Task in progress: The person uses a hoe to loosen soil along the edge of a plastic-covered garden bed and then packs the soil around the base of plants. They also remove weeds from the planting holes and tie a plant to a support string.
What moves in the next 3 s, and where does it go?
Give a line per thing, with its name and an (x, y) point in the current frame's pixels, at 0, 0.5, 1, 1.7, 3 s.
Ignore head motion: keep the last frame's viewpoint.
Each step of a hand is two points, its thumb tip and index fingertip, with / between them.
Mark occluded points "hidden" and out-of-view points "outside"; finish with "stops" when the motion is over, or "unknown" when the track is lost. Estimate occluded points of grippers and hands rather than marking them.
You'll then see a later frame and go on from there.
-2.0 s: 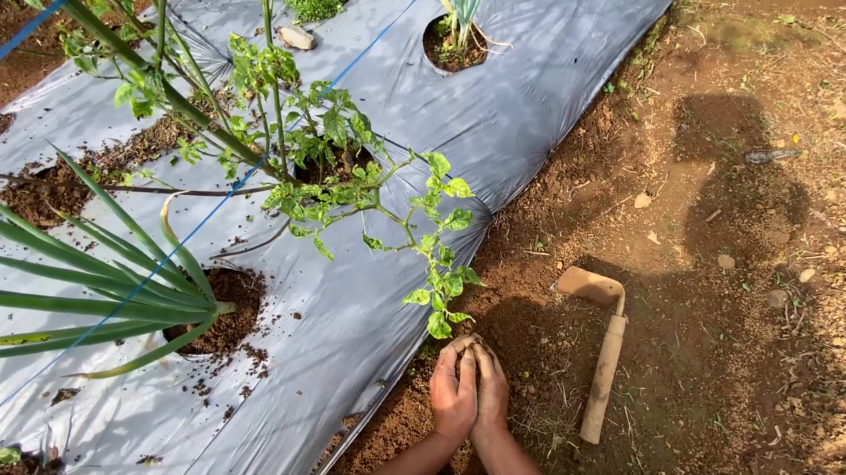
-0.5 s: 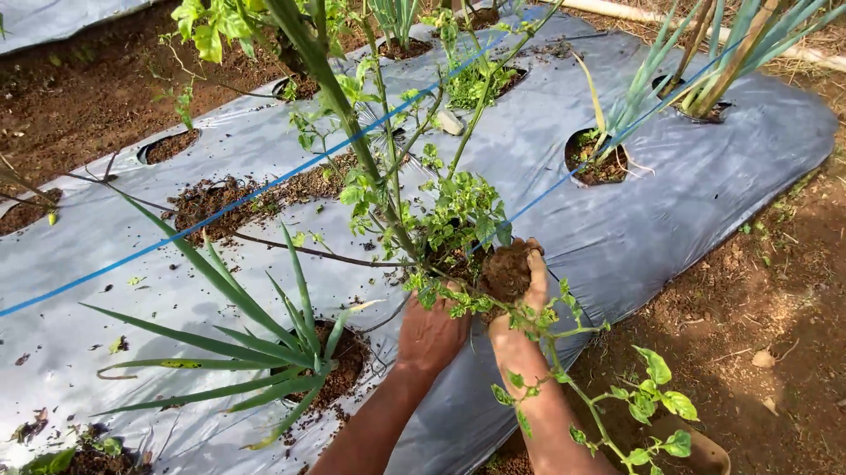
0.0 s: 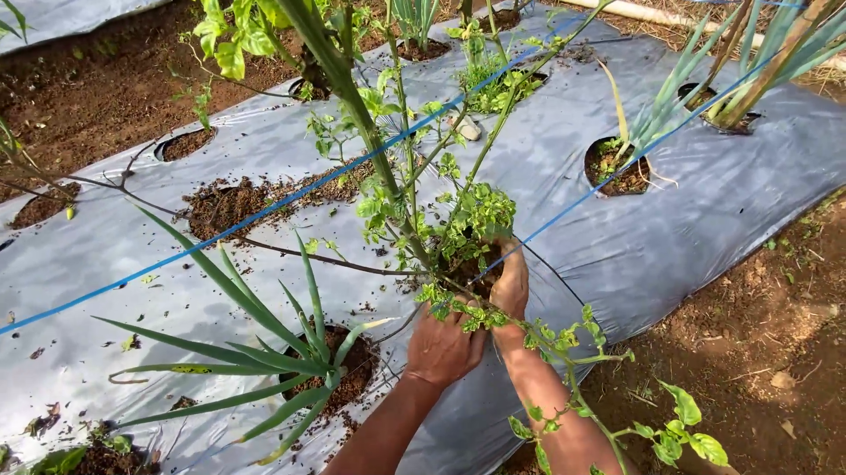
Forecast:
handful of brown soil: (484, 261) (473, 272) (473, 276) (465, 267) (485, 273)
right hand: (497, 249)/(495, 235) (481, 297)/(483, 275) (479, 296)/(491, 268) (483, 282)/(491, 253) (503, 319)/(499, 307)

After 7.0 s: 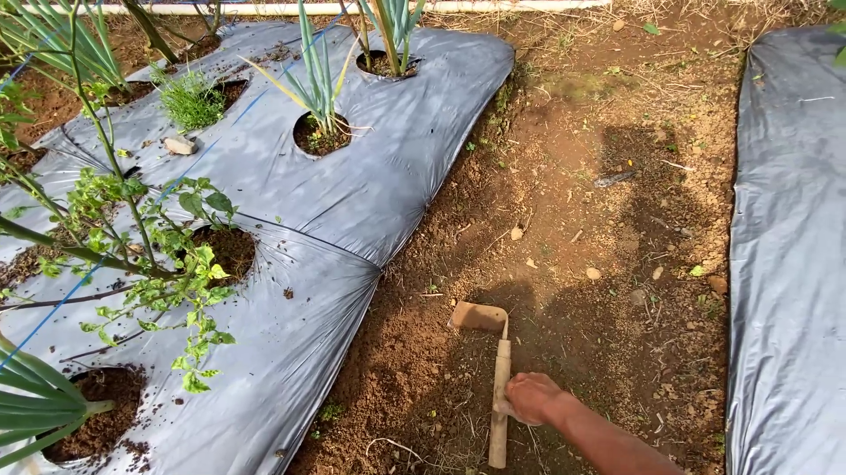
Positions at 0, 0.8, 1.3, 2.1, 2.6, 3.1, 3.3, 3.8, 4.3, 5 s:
small hand hoe with wooden handle: (502, 356) (510, 357) (520, 362) (672, 429) (713, 391) (710, 378) (708, 384) (701, 419) (653, 470) (702, 381)
right hand: (497, 407)/(517, 410) (507, 406)/(505, 407) (528, 414)/(528, 414) outside (697, 438)/(681, 449) (725, 417)/(718, 426) (708, 427)/(704, 433) (686, 461)/(659, 465) outside (708, 434)/(691, 432)

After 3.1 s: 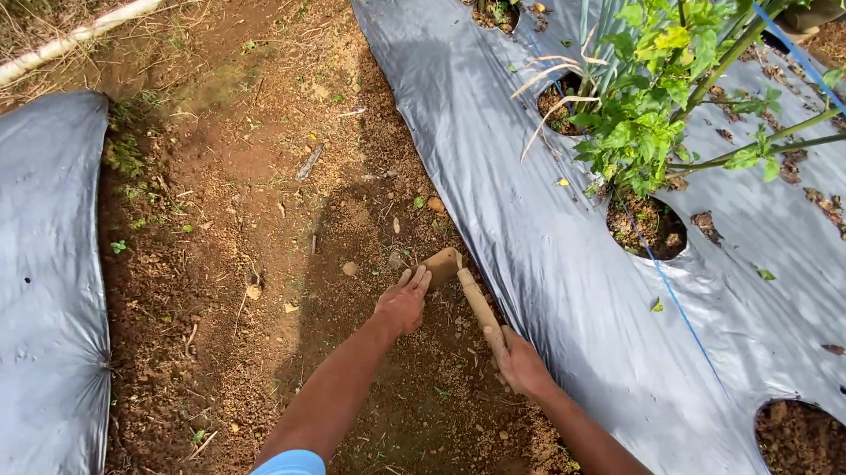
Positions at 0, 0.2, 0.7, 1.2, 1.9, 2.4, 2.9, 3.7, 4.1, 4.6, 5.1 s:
small hand hoe with wooden handle: (472, 290) (474, 296) (487, 331) (489, 398) (471, 295) (488, 326) (496, 352) (497, 364) (491, 346) (498, 378) (497, 391)
left hand: (409, 309)/(430, 273) (416, 305)/(437, 277) (430, 331)/(450, 305) (425, 386)/(447, 363) (400, 311)/(423, 276) (413, 338)/(441, 302) (422, 363)/(451, 327) (427, 363)/(445, 335) (427, 352)/(440, 326) (429, 377)/(446, 352) (420, 381)/(444, 359)
right hand: (486, 333)/(498, 327) (486, 347)/(494, 342) (490, 388)/(483, 402) (488, 440)/(499, 439) (493, 345)/(489, 344) (498, 376)/(490, 393) (500, 414)/(494, 425) (507, 431)/(506, 434) (501, 404)/(490, 415) (498, 437)/(490, 446) (499, 454)/(493, 457)

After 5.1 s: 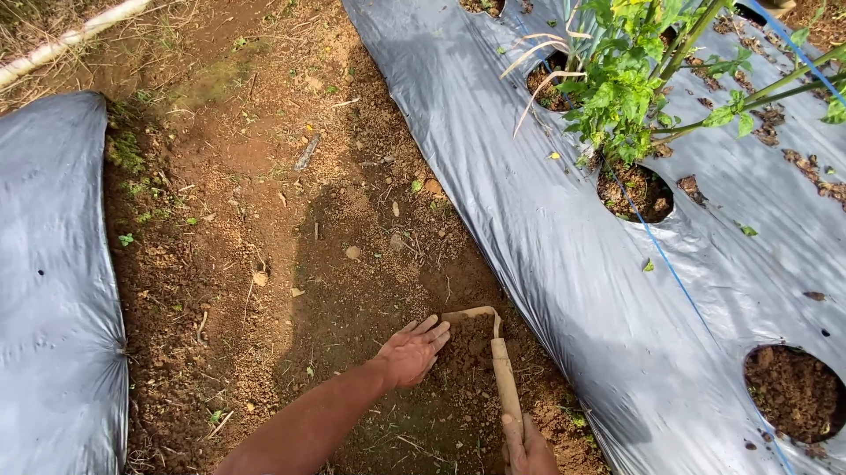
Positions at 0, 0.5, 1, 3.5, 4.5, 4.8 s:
small hand hoe with wooden handle: (500, 356) (457, 288) (488, 332) (504, 328) (507, 338) (511, 340)
left hand: (426, 352)/(448, 331) (373, 313)/(403, 285) (405, 352)/(428, 326) (432, 332)/(449, 316) (438, 340)/(451, 321) (421, 339)/(456, 323)
right hand: (505, 412)/(499, 417) (469, 333)/(470, 334) (499, 390)/(494, 396) (522, 391)/(510, 399) (514, 408)/(521, 391) (514, 405)/(521, 391)

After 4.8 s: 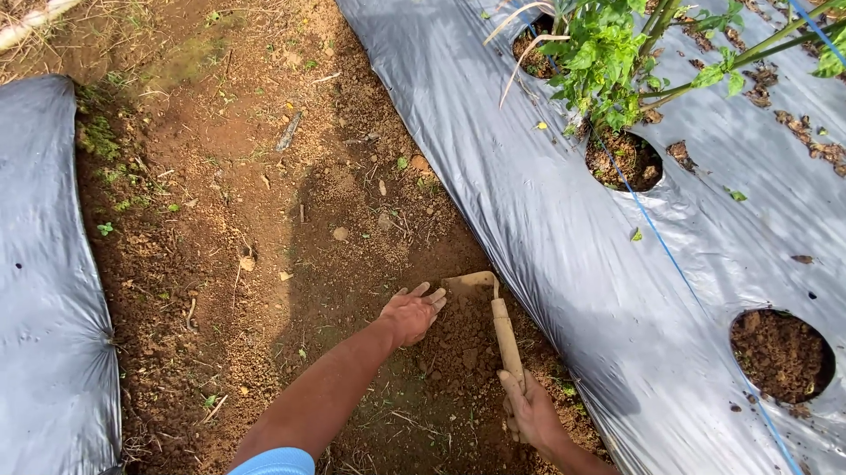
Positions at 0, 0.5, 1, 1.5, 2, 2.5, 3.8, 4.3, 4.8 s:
small hand hoe with wooden handle: (501, 317) (502, 364) (468, 305) (495, 356) (494, 318) (498, 355) (396, 354) stops
left hand: (411, 319)/(447, 302) (437, 355)/(450, 338) (396, 313)/(426, 285) (408, 353)/(449, 330) (419, 330)/(449, 298) (429, 336)/(447, 311) (432, 335)/(417, 316) (438, 337)/(427, 316) (452, 328)/(436, 304)
right hand: (504, 380)/(513, 367) (502, 428)/(529, 418) (486, 362)/(485, 357) (503, 415)/(502, 410) (503, 374)/(505, 367) (502, 417)/(510, 416) (436, 418)/(418, 386) (450, 375)/(443, 343) (468, 347)/(479, 306)

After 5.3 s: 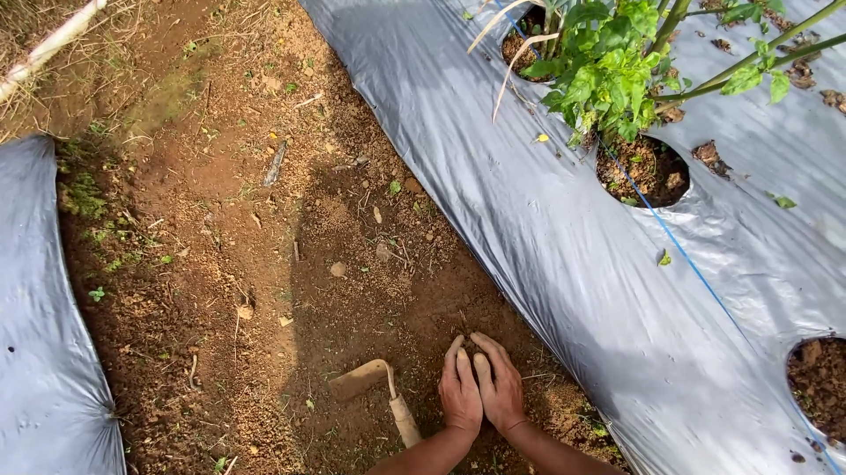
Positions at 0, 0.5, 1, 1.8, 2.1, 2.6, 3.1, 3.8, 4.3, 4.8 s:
handful of brown soil: (472, 359) (486, 375) (487, 377) (509, 395) (537, 393) (597, 370) (712, 308) (697, 141) (662, 145) (667, 151)
left hand: (460, 356)/(460, 339) (479, 363)/(487, 354) (475, 360)/(481, 352) (499, 368)/(498, 345) (526, 365)/(525, 338) (563, 295)/(564, 280) (646, 209)/(646, 188) (656, 196)/(640, 202) (649, 196)/(636, 202) (647, 195)/(635, 201)
right hand: (479, 359)/(472, 337) (494, 365)/(504, 346) (492, 368)/(514, 365) (505, 369)/(501, 363) (542, 357)/(533, 354) (620, 334)/(587, 328) (762, 277)/(728, 267) (704, 106)/(724, 121) (649, 161)/(634, 148) (652, 189)/(649, 147)

